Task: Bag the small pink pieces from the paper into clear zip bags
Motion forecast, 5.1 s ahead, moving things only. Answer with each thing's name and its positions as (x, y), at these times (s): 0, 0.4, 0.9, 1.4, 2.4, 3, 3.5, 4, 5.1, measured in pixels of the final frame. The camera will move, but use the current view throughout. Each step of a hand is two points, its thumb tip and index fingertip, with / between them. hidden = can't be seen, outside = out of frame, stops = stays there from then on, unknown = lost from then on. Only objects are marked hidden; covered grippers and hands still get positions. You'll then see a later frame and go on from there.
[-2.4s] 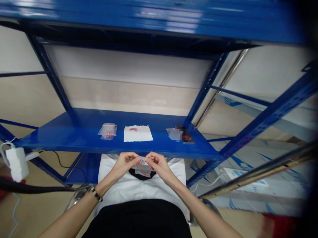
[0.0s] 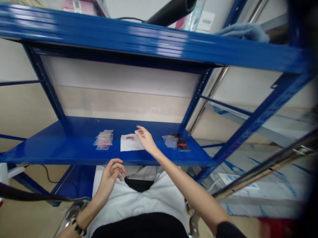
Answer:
clear zip bag: (170, 141) (170, 141) (153, 155) (141, 181) (143, 181) (140, 178) hidden hidden (133, 167)
left hand: (122, 167)/(122, 162) (134, 174)/(136, 175) (136, 165)/(144, 167) (145, 172)/(149, 166) (145, 177)/(147, 180) (140, 178)/(145, 173) (141, 181)/(142, 182) (142, 187)/(144, 185) (133, 167)/(131, 168)
right hand: (136, 131)/(136, 126) (170, 145)/(169, 144) (157, 162)/(152, 158) (145, 175)/(141, 168) (144, 175)/(142, 174) (144, 180)/(137, 179) (143, 190)/(137, 189) (141, 197)/(138, 196) (143, 167)/(136, 162)

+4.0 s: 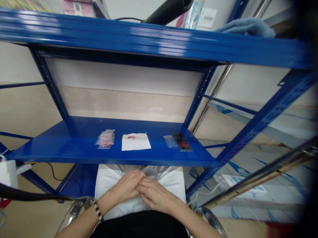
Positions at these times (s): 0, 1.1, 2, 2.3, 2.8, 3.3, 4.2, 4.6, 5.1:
clear zip bag: hidden (133, 166) (122, 162) (125, 164) (126, 164) (125, 166) (127, 162) (125, 160) (125, 161)
left hand: (142, 186)/(144, 185) (134, 166)/(132, 167) (136, 162)/(130, 164) (138, 165)/(132, 166) (138, 166)/(132, 167) (136, 166)/(131, 167) (139, 165)/(134, 164) (138, 162)/(132, 163) (136, 162)/(131, 163)
right hand: (141, 196)/(138, 195) (144, 166)/(136, 162) (135, 138)/(135, 139) (135, 138)/(134, 139) (134, 137)/(134, 138) (133, 147)/(133, 147) (133, 147)/(131, 148) (136, 137)/(136, 137) (135, 138)/(135, 138)

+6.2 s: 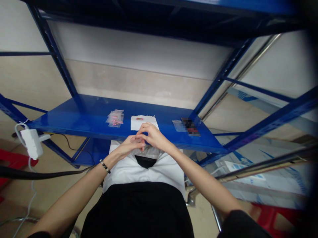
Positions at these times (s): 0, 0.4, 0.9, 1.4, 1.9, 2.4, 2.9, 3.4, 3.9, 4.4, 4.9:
clear zip bag: (138, 143) (138, 138) (135, 134) (135, 137) (134, 139) (137, 141) (138, 141) (142, 144) (140, 146) (140, 144) (137, 140)
left hand: (146, 144)/(144, 144) (146, 138)/(146, 139) (143, 133)/(141, 134) (146, 138)/(143, 138) (144, 137)/(142, 137) (145, 138)/(144, 138) (147, 141)/(145, 140) (149, 144)/(147, 144) (146, 143)/(146, 142) (147, 141)/(145, 142) (146, 138)/(143, 138)
right hand: (137, 133)/(137, 136) (144, 116)/(142, 117) (141, 118)/(142, 119) (140, 118)/(140, 119) (139, 124)/(139, 125) (146, 117)/(145, 117) (141, 118)/(142, 118) (138, 135)/(139, 137) (142, 135)/(140, 133) (145, 125)/(144, 126) (140, 117)/(140, 118)

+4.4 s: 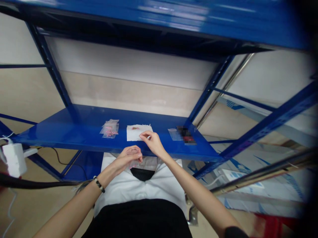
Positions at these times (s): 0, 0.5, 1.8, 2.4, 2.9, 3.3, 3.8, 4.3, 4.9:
clear zip bag: (135, 156) (132, 152) (139, 170) (152, 157) (148, 165) (139, 156) (135, 148) (136, 153) (136, 156)
left hand: (143, 153)/(141, 154) (142, 149)/(139, 149) (150, 169)/(152, 163) (150, 162)/(154, 167) (150, 159)/(150, 162) (139, 148)/(139, 151) (135, 141)/(135, 144) (136, 146)/(138, 146) (134, 144)/(141, 148)
right hand: (140, 136)/(139, 136) (135, 126)/(135, 127) (146, 159)/(145, 162) (159, 150)/(157, 146) (152, 157)/(151, 161) (141, 131)/(140, 130) (137, 126)/(137, 126) (135, 144)/(135, 143) (137, 146)/(137, 148)

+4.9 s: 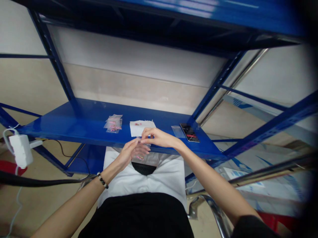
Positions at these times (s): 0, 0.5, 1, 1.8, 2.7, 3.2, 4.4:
clear zip bag: (141, 151) (143, 150) (140, 148) (147, 159) (152, 162) stops
left hand: (139, 140)/(145, 143) (144, 142)/(148, 144) (140, 138)/(143, 143) (151, 151)/(149, 154) (151, 153)/(150, 158) (150, 152)/(150, 156) (154, 156)/(153, 160)
right hand: (142, 141)/(142, 144) (144, 148)/(149, 151) (142, 129)/(142, 134) (150, 154)/(152, 161) (154, 156)/(154, 161) (156, 156)/(155, 160) (155, 158)/(154, 162)

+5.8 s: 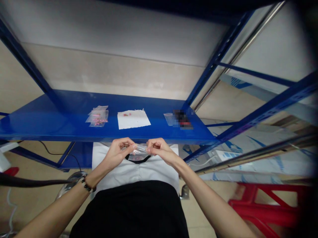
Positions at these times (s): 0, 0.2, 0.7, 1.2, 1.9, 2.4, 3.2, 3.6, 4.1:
clear zip bag: (140, 152) (144, 154) (141, 156) (142, 157) (137, 156) (100, 109) (106, 113) stops
left hand: (138, 146)/(136, 149) (141, 149)/(141, 151) (140, 149)/(140, 150) (141, 149)/(141, 151) (132, 143)/(134, 146) (132, 142)/(137, 146) (132, 137)/(136, 143) (132, 141)/(135, 147) (132, 141)/(135, 146)
right hand: (147, 150)/(151, 153) (149, 152)/(152, 154) (143, 152)/(144, 155) (144, 152)/(146, 154) (137, 145)/(138, 150) (106, 102)/(106, 101) (154, 110)/(151, 106) (165, 115)/(159, 110) (168, 118)/(161, 112)

